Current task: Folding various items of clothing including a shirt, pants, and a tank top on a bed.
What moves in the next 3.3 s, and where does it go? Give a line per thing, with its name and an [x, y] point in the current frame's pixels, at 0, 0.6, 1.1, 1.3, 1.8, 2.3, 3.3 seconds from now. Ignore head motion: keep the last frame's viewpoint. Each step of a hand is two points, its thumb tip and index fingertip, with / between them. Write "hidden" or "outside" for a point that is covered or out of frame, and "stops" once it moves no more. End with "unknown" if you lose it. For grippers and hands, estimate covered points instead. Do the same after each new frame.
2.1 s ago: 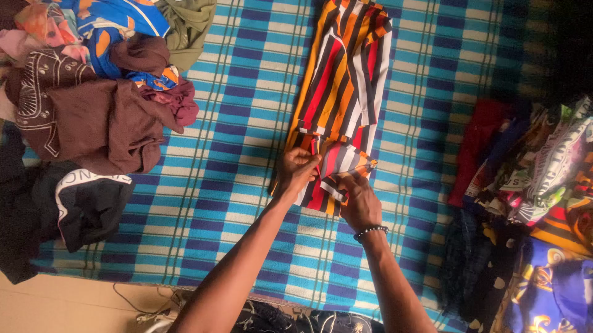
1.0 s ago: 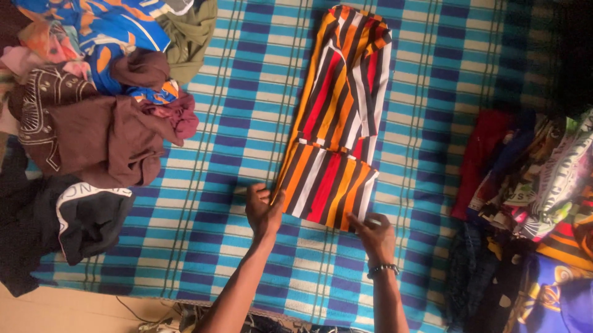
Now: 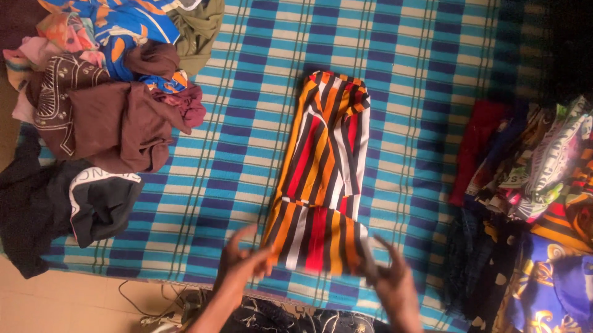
orange, red, black and white striped shirt: [322, 176] [329, 144] [328, 141] [328, 140] [325, 186] [316, 181] [450, 242]
left hand: [275, 246]/[255, 229] [305, 154]/[298, 137] [299, 106]/[290, 83] [313, 92]/[301, 68] [280, 213]/[291, 204] [300, 212]/[298, 217] [440, 251]/[433, 229]
right hand: [362, 265]/[373, 238] [350, 167]/[370, 148] [367, 111]/[380, 91] [358, 95]/[363, 81] [358, 221]/[352, 203] [335, 155]/[340, 132] [468, 250]/[469, 233]

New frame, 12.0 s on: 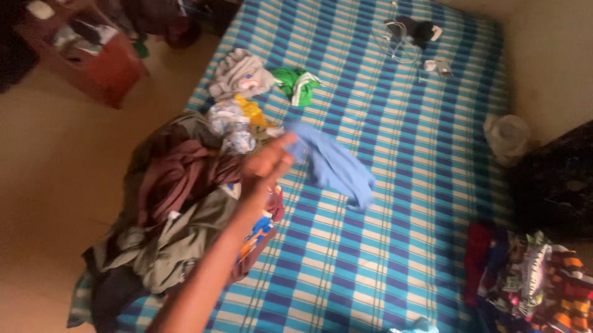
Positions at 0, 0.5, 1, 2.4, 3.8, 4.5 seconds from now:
turquoise tie-dye pants: hidden hidden [403, 325] [535, 282] [503, 209] [563, 197]
light blue garment: [332, 165] [196, 179] [211, 175] stops
left hand: [285, 163]/[289, 149] [192, 210]/[182, 189] outside/[346, 268] [484, 186]/[469, 160] [509, 108]/[509, 93] [499, 86]/[513, 76]

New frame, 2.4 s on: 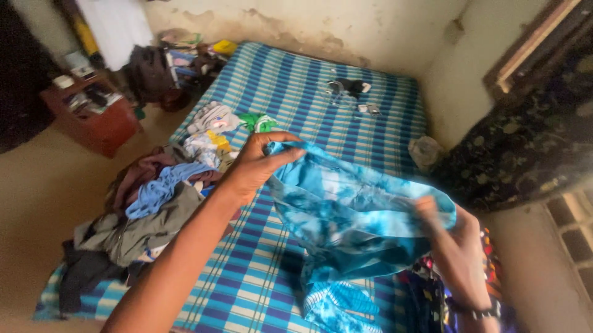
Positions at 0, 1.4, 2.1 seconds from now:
turquoise tie-dye pants: [357, 222] [344, 180] [377, 166]
left hand: [297, 151]/[298, 142] [310, 107]/[314, 100] [348, 107]/[355, 100]
right hand: [418, 208]/[412, 204] [472, 96]/[446, 98] [461, 73]/[467, 48]

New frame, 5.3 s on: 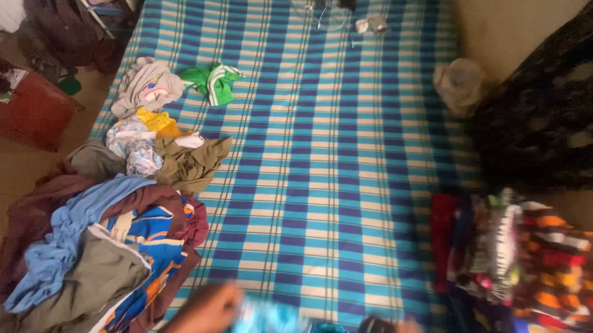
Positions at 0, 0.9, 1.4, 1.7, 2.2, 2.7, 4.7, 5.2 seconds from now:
turquoise tie-dye pants: [287, 320] [316, 170] [315, 170] [315, 170] [308, 197] [310, 199] [311, 191] [311, 191]
left hand: [252, 328]/outside [291, 84]/[293, 89] [291, 107]/[279, 96] [219, 278]/[206, 277] [239, 329]/[234, 329] outside [290, 285]/[283, 290] [291, 121]/[290, 123]
right hand: [392, 321]/[384, 317] [369, 116]/[374, 107] [386, 141]/[394, 149] [383, 248]/[382, 250] outside outside unknown

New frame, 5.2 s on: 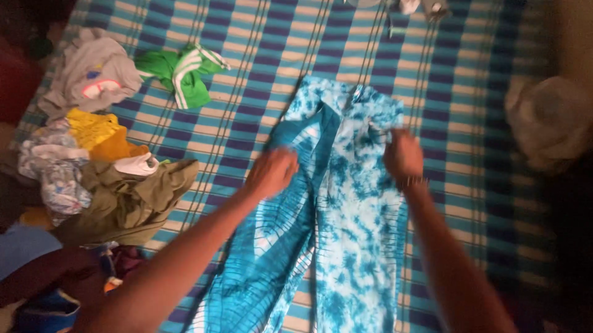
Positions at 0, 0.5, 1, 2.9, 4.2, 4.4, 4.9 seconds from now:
turquoise tie-dye pants: [320, 213] [322, 211] [338, 214] [343, 201] [332, 214] [333, 218] [333, 224]
left hand: [292, 166]/[290, 169] [316, 95]/[330, 83] [322, 81]/[321, 75] [327, 324]/[316, 285] outside outside outside
right hand: [390, 144]/[387, 133] [385, 109]/[385, 109] [399, 101]/[402, 98] [411, 127]/[419, 133] unknown

